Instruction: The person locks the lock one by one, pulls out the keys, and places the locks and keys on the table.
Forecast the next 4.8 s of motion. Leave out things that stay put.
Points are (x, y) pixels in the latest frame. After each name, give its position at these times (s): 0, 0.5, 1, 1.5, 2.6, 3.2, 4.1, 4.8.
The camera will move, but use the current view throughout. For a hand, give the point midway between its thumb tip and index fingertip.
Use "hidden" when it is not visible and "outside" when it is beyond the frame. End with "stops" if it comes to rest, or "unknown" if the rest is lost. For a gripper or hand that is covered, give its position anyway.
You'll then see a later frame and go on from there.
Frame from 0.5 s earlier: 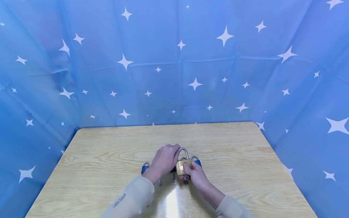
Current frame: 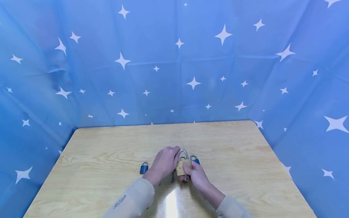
large brass padlock: (183, 165) (181, 164) (180, 166) (185, 162) (184, 158) (184, 159) (183, 154) (193, 154)
left hand: (185, 155) (183, 151) (183, 153) (177, 162) (189, 172) (189, 173) (188, 178) (196, 183)
right hand: (187, 165) (183, 164) (182, 167) (188, 164) (187, 159) (187, 160) (187, 155) (198, 155)

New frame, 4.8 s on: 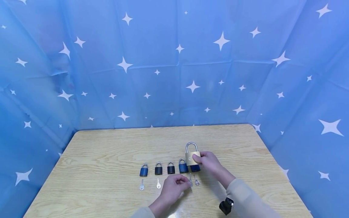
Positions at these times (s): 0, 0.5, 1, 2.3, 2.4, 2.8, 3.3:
large brass padlock: (193, 156) (207, 157) (208, 161) stops
silver key of the brass padlock: (190, 180) (204, 183) (206, 185) (210, 184) (211, 184) (214, 180) (213, 179)
left hand: (195, 184) (208, 188) (211, 189) (214, 188) (216, 188) (219, 185) (218, 184)
right hand: (197, 157) (212, 159) (213, 162) (216, 164) (217, 164) (219, 162) (228, 160)

